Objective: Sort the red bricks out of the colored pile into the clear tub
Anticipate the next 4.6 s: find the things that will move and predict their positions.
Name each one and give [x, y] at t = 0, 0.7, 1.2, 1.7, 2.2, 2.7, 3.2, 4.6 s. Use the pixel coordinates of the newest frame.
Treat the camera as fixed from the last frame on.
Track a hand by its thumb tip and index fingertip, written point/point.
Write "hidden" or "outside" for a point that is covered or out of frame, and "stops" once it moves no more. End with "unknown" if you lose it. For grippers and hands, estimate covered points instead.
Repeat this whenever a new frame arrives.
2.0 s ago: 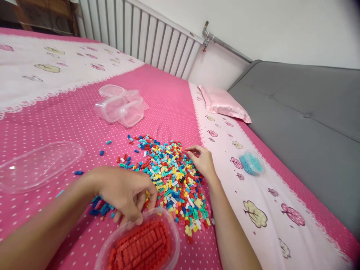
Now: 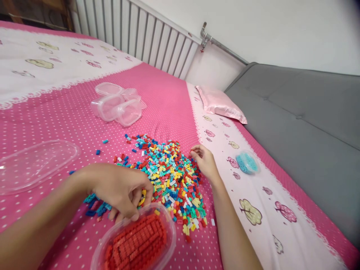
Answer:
clear tub of red bricks: [136, 241] [138, 256] [128, 269] outside outside outside outside [130, 267]
small red brick: [191, 154] [174, 198] hidden hidden hidden hidden hidden hidden
left hand: [133, 227]/[143, 212] [131, 236]/[142, 217] [128, 241]/[134, 229] [127, 247]/[137, 238] [126, 249]/[137, 234] [129, 252]/[134, 238] [130, 242]/[140, 230] [129, 239]/[135, 234]
right hand: [189, 151]/[191, 151] [169, 200]/[166, 199] [149, 254]/outside [152, 256]/outside [153, 257]/outside [151, 257]/outside [153, 252]/outside [164, 241]/[153, 259]

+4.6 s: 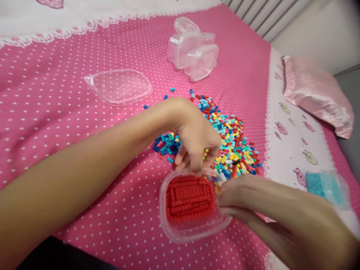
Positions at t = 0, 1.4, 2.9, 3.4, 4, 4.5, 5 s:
clear tub of red bricks: [193, 205] [192, 204] [195, 202] [196, 190] [198, 184] stops
small red brick: hidden hidden hidden hidden [257, 148] [265, 146] [355, 140]
left hand: [194, 181]/[197, 180] [195, 180]/[201, 180] [198, 177]/[203, 178] [200, 164]/[207, 167] [203, 162]/[207, 165] [201, 161]/[207, 165] [197, 166]/[205, 165]
right hand: [230, 204]/[213, 211] [212, 201]/[210, 219] [274, 179]/[274, 181] [269, 153]/[259, 145] [259, 153]/[255, 148] [268, 150]/[264, 145] [342, 143]/[346, 134]

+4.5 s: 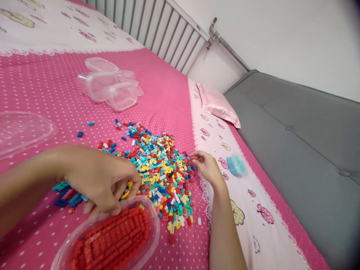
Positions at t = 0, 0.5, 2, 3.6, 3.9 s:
clear tub of red bricks: [109, 239] [110, 238] [103, 267] [105, 269] [107, 269]
small red brick: [191, 157] [212, 148] [137, 245] hidden hidden
left hand: [111, 209]/[128, 205] [110, 215]/[125, 207] [113, 233]/[127, 219] [119, 223]/[132, 204] [132, 217]/[142, 203]
right hand: [194, 161]/[191, 157] [208, 151]/[209, 145] [150, 230]/[146, 252] [143, 238]/[141, 256] [147, 241]/[143, 261]

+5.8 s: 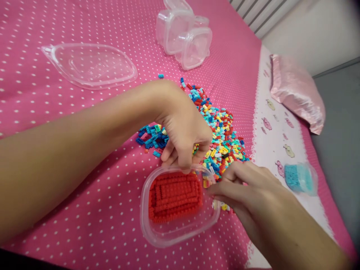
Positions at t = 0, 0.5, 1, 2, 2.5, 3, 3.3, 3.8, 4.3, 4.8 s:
clear tub of red bricks: hidden [179, 202] [187, 211] [187, 222] [189, 202] [188, 205] [189, 206] [191, 226] [193, 235] [194, 239]
small red brick: hidden hidden hidden hidden hidden hidden hidden hidden [240, 173] [251, 197]
right hand: [217, 190]/[210, 201] [215, 196]/[206, 211] [277, 165]/[257, 158] [281, 189]/[253, 176] [257, 187]/[248, 175] [245, 162]/[246, 157] [243, 169]/[243, 160] [240, 173]/[235, 168] [240, 175]/[236, 173] [260, 200]/[246, 195]

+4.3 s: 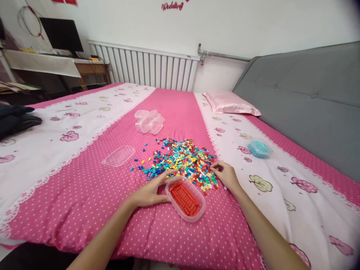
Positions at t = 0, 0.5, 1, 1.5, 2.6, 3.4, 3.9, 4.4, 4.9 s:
clear tub of red bricks: [186, 199] [186, 200] [182, 200] [182, 201] [183, 201] [184, 194] [183, 190] [187, 194] [184, 196]
small red brick: [211, 167] [196, 170] hidden hidden hidden hidden hidden hidden hidden
small red brick: hidden hidden hidden hidden hidden hidden [211, 166] [187, 177] hidden
left hand: [174, 200]/[178, 171] [173, 201]/[178, 172] [174, 201]/[178, 170] [173, 202]/[178, 171] [173, 202]/[178, 171] [171, 192]/[175, 169] [172, 191]/[174, 167] [175, 196]/[179, 170] [175, 196]/[179, 168]
right hand: [210, 168]/[211, 169] [199, 169]/[195, 171] [179, 184]/[176, 189] [178, 184]/[177, 190] [180, 184]/[176, 191] [223, 173]/[215, 166] [214, 170]/[209, 164] [191, 175]/[185, 177] [180, 179]/[175, 180]

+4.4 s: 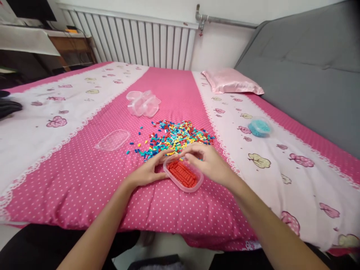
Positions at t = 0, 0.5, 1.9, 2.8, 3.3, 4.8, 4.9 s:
right hand: [187, 154]/[180, 157] [177, 160]/[171, 161] [180, 158]/[178, 159] [178, 162]/[179, 164] [177, 158]/[172, 159] [174, 159]/[174, 160] [173, 161]/[173, 161]

